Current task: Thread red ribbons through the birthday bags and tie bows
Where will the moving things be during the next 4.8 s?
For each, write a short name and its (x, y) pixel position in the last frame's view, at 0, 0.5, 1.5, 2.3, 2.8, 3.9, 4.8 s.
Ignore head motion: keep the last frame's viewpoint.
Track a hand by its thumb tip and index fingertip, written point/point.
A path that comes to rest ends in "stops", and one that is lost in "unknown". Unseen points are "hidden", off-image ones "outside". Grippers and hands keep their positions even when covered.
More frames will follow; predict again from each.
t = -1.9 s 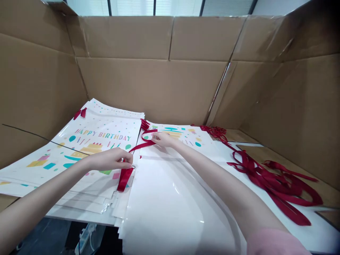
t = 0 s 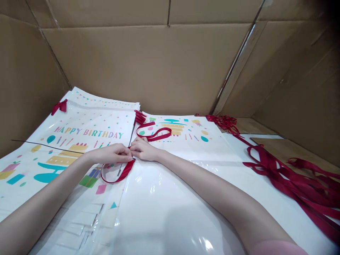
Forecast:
thin black threading wire: (69, 150) (65, 152) (65, 153) (75, 149) (75, 147) (79, 153) (88, 152)
left hand: (133, 160)/(122, 163) (134, 161)/(122, 163) (132, 160)/(120, 165) (131, 158)/(134, 163) (131, 156)/(131, 158) (129, 158)/(133, 159) (128, 155)/(126, 160)

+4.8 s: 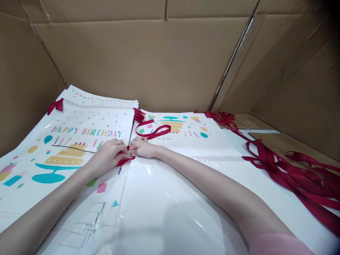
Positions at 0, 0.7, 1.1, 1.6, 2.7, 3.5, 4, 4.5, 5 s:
red ribbon: (151, 135) (150, 136) (149, 135) (150, 135) (151, 135) (137, 130) (136, 130) (114, 155) (93, 161)
thin black threading wire: (88, 151) (88, 150) (89, 150) (87, 149) (107, 145) hidden hidden hidden hidden
left hand: (129, 153)/(126, 158) (131, 154)/(127, 158) (62, 147)/(62, 142) (61, 146)/(60, 141) (85, 146)/(89, 143) (126, 162)/(130, 155) (128, 158)/(130, 154) (111, 156)/(111, 155) (82, 144)/(83, 145)

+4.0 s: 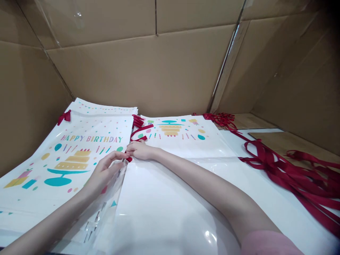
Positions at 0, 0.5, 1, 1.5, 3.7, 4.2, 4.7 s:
red ribbon: (133, 135) (114, 159) (96, 165) (68, 171) hidden hidden (270, 193)
white birthday bag: (176, 205) (176, 205) (177, 204) (163, 208) (170, 221) (170, 220) outside
left hand: (125, 162)/(128, 158) (111, 160)/(112, 159) (86, 150)/(87, 152) (124, 167)/(128, 170) (146, 171)/(148, 157) (145, 171)/(148, 156) (145, 186)/(157, 184)
right hand: (130, 154)/(129, 159) (128, 153)/(127, 159) (129, 156)/(130, 161) (114, 148)/(115, 151) unknown

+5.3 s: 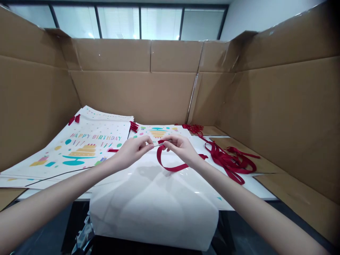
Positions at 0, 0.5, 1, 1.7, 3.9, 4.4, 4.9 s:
red ribbon: (171, 169) (171, 171) (170, 171) (169, 173) (102, 158) (115, 153) (119, 151)
thin black threading wire: (80, 170) (87, 169) (85, 169) (83, 171) (86, 117) (110, 123) (119, 128)
white birthday bag: (154, 195) (154, 195) (154, 195) (154, 195) (195, 204) (196, 206) (187, 191)
left hand: (153, 146)/(150, 150) (151, 146)/(149, 150) (149, 148)/(148, 152) (159, 146)/(157, 151) (84, 122)/(84, 124) (109, 127)/(109, 130) (118, 130)/(116, 134)
right hand: (162, 142)/(161, 142) (167, 148)/(164, 140) (165, 148)/(162, 142) (161, 149)/(165, 159) (138, 161)/(147, 169) (144, 208)/(140, 169) (145, 168)/(143, 156)

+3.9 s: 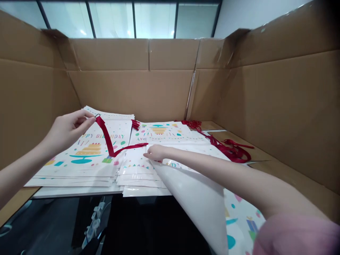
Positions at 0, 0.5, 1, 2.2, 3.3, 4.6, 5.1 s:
red ribbon: (113, 154) (124, 149) (126, 147) (133, 161) stops
thin black threading wire: (96, 116) (118, 121) (125, 125) (99, 157) stops
white birthday bag: (199, 190) (200, 191) (191, 180) (176, 159) stops
left hand: (95, 121)/(94, 123) (117, 125)/(116, 128) (125, 128)/(122, 132) (132, 145)/(133, 149) stops
right hand: (144, 156)/(153, 163) (153, 197)/(146, 163) (151, 162)/(148, 151) (139, 142)/(137, 144) stops

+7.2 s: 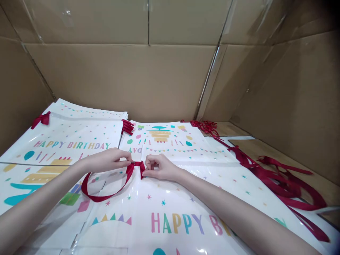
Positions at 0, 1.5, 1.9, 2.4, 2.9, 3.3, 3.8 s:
red ribbon: (109, 197) (121, 185) (121, 184) (121, 184) (122, 184) (123, 181) (122, 181)
thin black threading wire: (58, 165) (84, 146) (82, 147) (84, 149) (85, 151) (88, 151) (97, 151)
left hand: (131, 162)/(129, 168) (142, 160)/(135, 166) (141, 161)/(138, 163) (142, 161)/(137, 164) (142, 161)/(137, 163) (144, 161)/(140, 163) (141, 160)/(142, 162)
right hand: (142, 176)/(152, 171) (142, 178)/(145, 166) (142, 177)/(145, 163) (142, 178)/(145, 163) (143, 177)/(144, 161) (143, 177)/(143, 162) (142, 177)/(141, 166)

